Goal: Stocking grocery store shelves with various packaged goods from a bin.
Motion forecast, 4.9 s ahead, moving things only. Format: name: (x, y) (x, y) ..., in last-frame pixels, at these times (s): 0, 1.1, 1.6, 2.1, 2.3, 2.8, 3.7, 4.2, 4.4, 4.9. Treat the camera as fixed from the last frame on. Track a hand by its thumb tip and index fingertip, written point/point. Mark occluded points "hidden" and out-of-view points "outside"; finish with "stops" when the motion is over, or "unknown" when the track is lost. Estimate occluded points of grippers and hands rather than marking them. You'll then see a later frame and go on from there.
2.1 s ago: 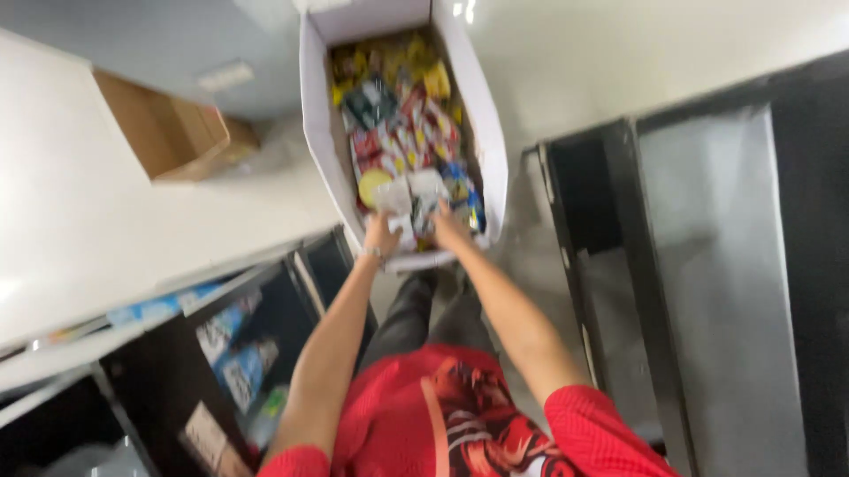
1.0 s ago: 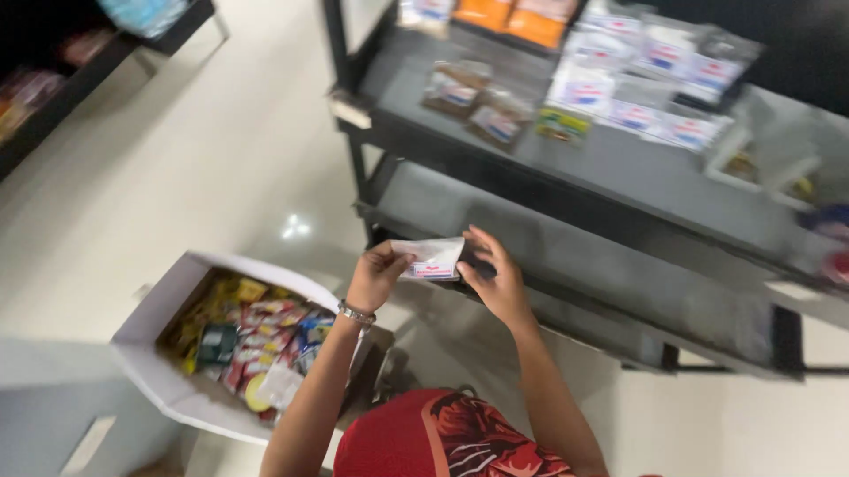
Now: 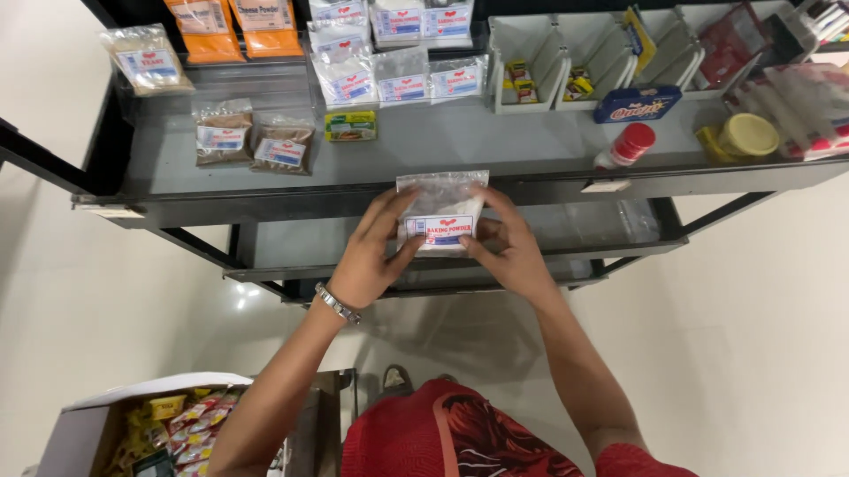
clear baking powder packet: (440, 213) (397, 173) (397, 94) outside outside outside (386, 2) stops
left hand: (420, 241)/(414, 193) (371, 198)/(371, 144) (375, 121)/(373, 76) (384, 4)/outside (380, 16)/outside (389, 83)/(396, 75) (347, 99)/(353, 80) (252, 377)/(247, 374) (253, 423)/(246, 422) (257, 475)/outside
right hand: (465, 240)/(483, 184) (416, 197)/(441, 121) (414, 103)/(417, 69) outside outside (407, 18)/outside (368, 83)/(368, 70) (280, 335)/(278, 329) (259, 384)/(252, 380) (270, 429)/(265, 423)

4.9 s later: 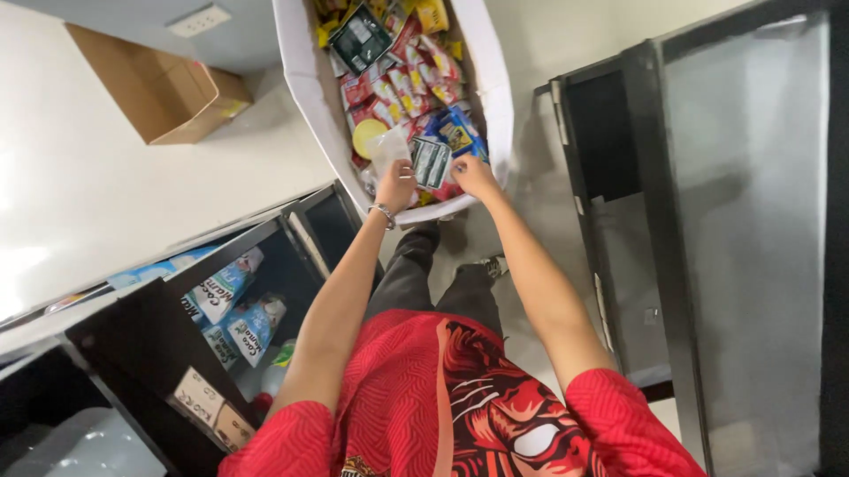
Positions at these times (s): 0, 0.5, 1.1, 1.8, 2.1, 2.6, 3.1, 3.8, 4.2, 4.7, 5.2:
white baking powder packet: (389, 148) (397, 160) (537, 174) (778, 334) outside outside outside outside outside outside outside
left hand: (412, 175)/(407, 161) (394, 166)/(384, 166) (501, 160)/(522, 156) (719, 358)/(747, 337) (813, 455)/outside outside outside outside outside outside outside
right hand: (449, 171)/(453, 161) (425, 197)/(427, 185) (559, 197)/(558, 175) (745, 374)/(770, 368) outside outside outside outside outside outside outside

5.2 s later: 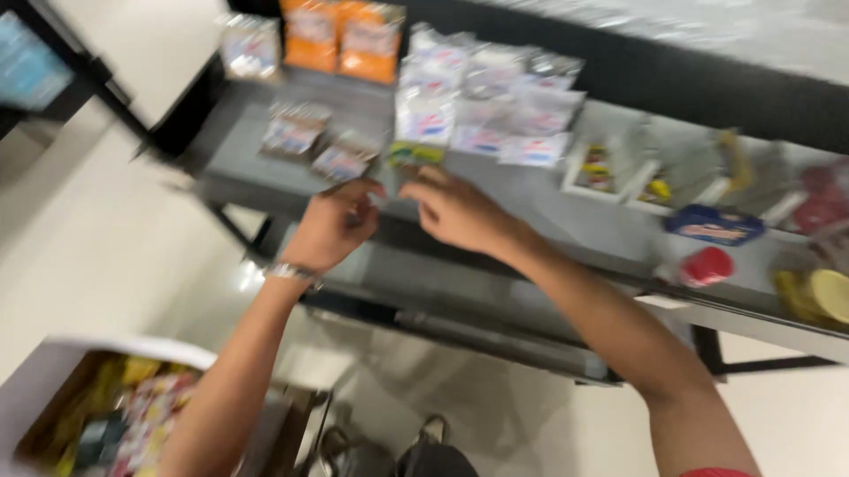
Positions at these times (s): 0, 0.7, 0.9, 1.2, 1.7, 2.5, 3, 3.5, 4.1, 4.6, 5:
white powder packet with clear top: outside outside outside outside (197, 452) (160, 458) (369, 372) (545, 396) (491, 267) (463, 169) (490, 82)
left hand: (372, 219)/(381, 201) (197, 462)/(191, 461) (222, 457)/(211, 457) (249, 447)/(235, 446) (275, 433)/(266, 440) (235, 397)/(241, 398) (362, 374)/(375, 350) (475, 372)/(472, 352) (454, 277)/(453, 254) (443, 181)/(443, 163) (449, 95)/(435, 71)
right hand: (424, 209)/(406, 194) (250, 406)/(238, 395) (253, 430)/(239, 421) (262, 442)/(247, 436) (256, 438)/(243, 431) (280, 414)/(279, 399) (406, 368)/(417, 349) (542, 390)/(555, 341) (498, 285)/(496, 262) (476, 200)/(478, 177) (490, 112)/(498, 108)

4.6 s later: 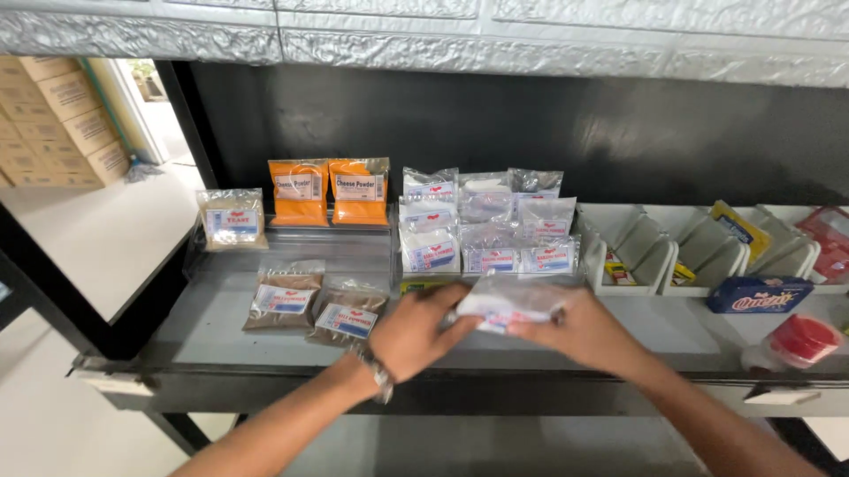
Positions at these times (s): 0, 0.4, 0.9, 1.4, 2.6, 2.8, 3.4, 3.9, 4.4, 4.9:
white powder packet with clear top: (511, 303) (502, 202) (506, 208) (436, 264) (434, 263) (431, 264) (440, 267) stops
left hand: (475, 318)/(469, 296) (450, 223)/(428, 204) (417, 259)/(421, 242) (408, 255)/(412, 245) (415, 267)/(418, 249) (407, 276)/(407, 252) (381, 338)/(380, 303) outside outside outside
right hand: (513, 331)/(506, 303) (499, 232)/(504, 227) (505, 228)/(509, 225) (453, 261)/(450, 259) (448, 281)/(455, 270) (446, 277)/(446, 267) (431, 333)/(425, 309) outside outside outside

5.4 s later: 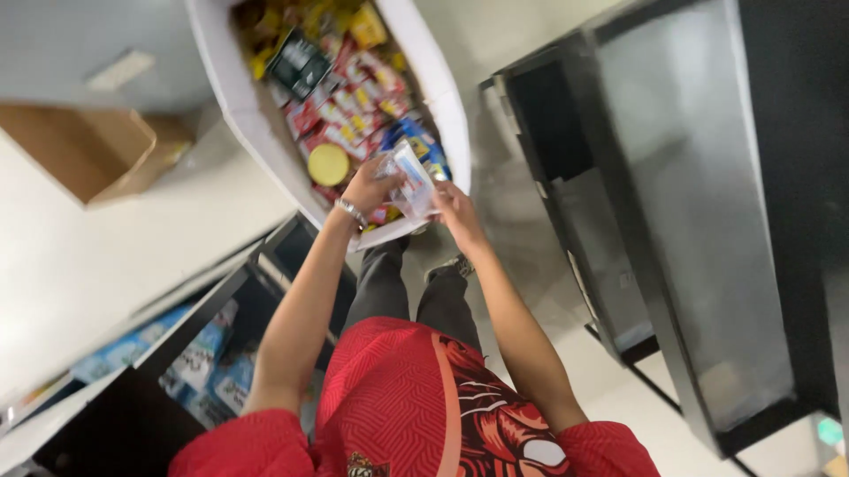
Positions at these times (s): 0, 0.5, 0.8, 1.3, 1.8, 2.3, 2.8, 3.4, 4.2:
small baking soda packet: (411, 180) (593, 235) (696, 338) (832, 442) outside outside outside outside outside
left hand: (405, 179)/(406, 170) (552, 253)/(569, 230) (625, 317)/(656, 300) (750, 367)/(766, 354) outside outside outside outside (833, 381)/outside
right hand: (435, 194)/(430, 184) (536, 254)/(539, 235) (656, 336)/(675, 326) (777, 429)/(786, 417) outside outside outside outside (837, 398)/outside

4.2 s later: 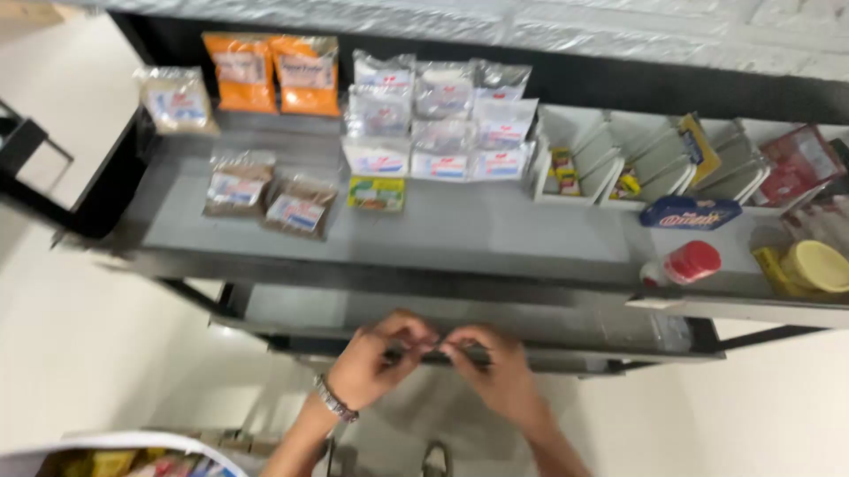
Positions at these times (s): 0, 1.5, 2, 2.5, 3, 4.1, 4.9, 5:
left hand: (416, 357)/(431, 331) outside outside outside outside outside outside outside
right hand: (449, 351)/(454, 340) outside outside outside (375, 466)/outside outside outside outside

